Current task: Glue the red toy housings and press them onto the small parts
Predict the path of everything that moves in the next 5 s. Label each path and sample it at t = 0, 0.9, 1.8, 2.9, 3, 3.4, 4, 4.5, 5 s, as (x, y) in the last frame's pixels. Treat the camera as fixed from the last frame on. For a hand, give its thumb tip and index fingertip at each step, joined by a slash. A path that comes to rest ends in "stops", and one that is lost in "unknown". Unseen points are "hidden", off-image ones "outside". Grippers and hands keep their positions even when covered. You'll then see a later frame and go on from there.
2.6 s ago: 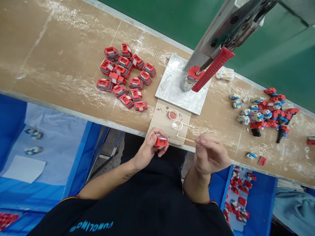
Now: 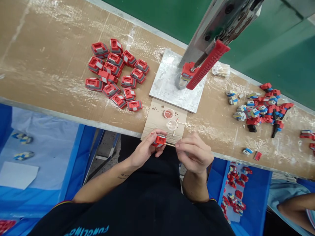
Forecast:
cotton swab: (171, 145) (174, 143) (167, 148) (177, 143) (184, 127) (173, 126) (169, 145) (169, 145) (173, 124)
left hand: (159, 131)/(166, 136) (159, 131)/(167, 135) (157, 134)/(166, 140) (155, 134)/(164, 138) (157, 133)/(167, 137) (162, 129)/(173, 130) (159, 132)/(169, 139) (157, 132)/(166, 138) (161, 130)/(172, 131)
right hand: (177, 144)/(174, 149) (184, 144)/(181, 147) (174, 148)/(172, 154) (186, 141)/(183, 143) (187, 130)/(183, 131) (175, 125)/(169, 125) (177, 146)/(172, 150) (179, 146)/(174, 149) (176, 122)/(170, 123)

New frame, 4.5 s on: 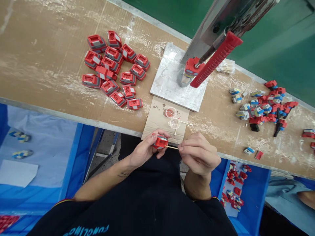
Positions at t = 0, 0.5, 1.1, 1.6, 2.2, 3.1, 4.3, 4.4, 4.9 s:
red toy housing: (161, 142) (164, 139) (163, 141) (162, 141) (143, 132) (164, 133) (165, 146) (165, 150) (165, 141)
cotton swab: (172, 147) (175, 124) (179, 146) (174, 145) (185, 123) stops
small blue and white toy part: (237, 98) (237, 98) (237, 98) (237, 98) (237, 98) (200, 145) (175, 153) (174, 152) (167, 152)
left hand: (158, 132)/(168, 138) (162, 130)/(174, 130) (162, 131)/(170, 136) (161, 133)/(168, 137) (137, 125)/(148, 126) (158, 126)/(163, 125) (168, 142)/(175, 138) (168, 142)/(175, 141) (170, 162)/(172, 141)
right hand: (182, 148)/(177, 151) (178, 121)/(172, 123) (192, 145)/(189, 148) (187, 146)/(184, 152) (200, 130)/(200, 118) (197, 157)/(196, 140) (172, 160)/(166, 151) (171, 161)/(162, 154) (183, 177)/(187, 124)

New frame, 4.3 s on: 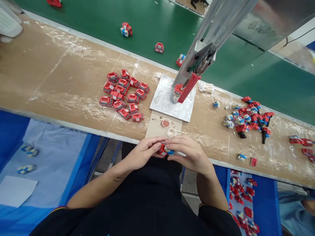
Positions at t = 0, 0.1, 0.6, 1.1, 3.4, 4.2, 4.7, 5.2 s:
red toy housing: (162, 148) (161, 150) (161, 142) (155, 135) (174, 79) (181, 88) (177, 87) (181, 89)
small blue and white toy part: (169, 151) (168, 152) (162, 151) (154, 145) hidden hidden hidden hidden
red toy housing with fitted part: (178, 89) (178, 89) (178, 89) (178, 89) (250, 26) (231, 94) (186, 139) (160, 165)
red press lever: (188, 88) (188, 88) (188, 88) (188, 88) (230, 31) (211, 72) (188, 85) (190, 89)
left hand: (164, 144)/(170, 142) (164, 143)/(170, 144) (165, 158)/(167, 142) (153, 149)/(153, 132) (174, 90)/(170, 80) (180, 96)/(181, 86) (179, 98)/(181, 86) (163, 165)/(168, 146)
right hand: (167, 158)/(162, 148) (167, 158)/(159, 152) (174, 167)/(175, 127) (177, 143)/(181, 121) outside/(235, 14) (201, 124)/(189, 94) (179, 104)/(176, 97) (158, 170)/(156, 163)

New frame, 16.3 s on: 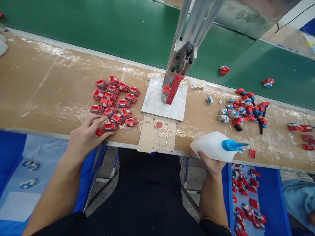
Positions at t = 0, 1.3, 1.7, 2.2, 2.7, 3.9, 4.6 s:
cotton swab: (172, 132) (140, 137) (142, 138) (144, 142) hidden hidden hidden
white glue bottle with blue nozzle: (216, 146) (195, 136) (191, 132) (192, 130) (192, 130) (199, 127) (197, 132)
red toy housing: (99, 132) (120, 144) (123, 145) (127, 146) hidden hidden hidden
small clear glue cap: (163, 132) (163, 132) (163, 132) (163, 132) (163, 132) hidden (155, 135)
left hand: (110, 128)/(106, 120) (134, 137)/(135, 136) (136, 138)/(137, 139) (140, 140)/(141, 142) (151, 138)/(152, 143) (159, 133)/(158, 138) (150, 137)/(149, 140)
right hand: (198, 148)/(213, 140) (202, 136)/(195, 129) (201, 128)/(192, 125) (203, 131)/(189, 124) (203, 130)/(187, 123) (200, 129)/(186, 122) (206, 131)/(193, 124)

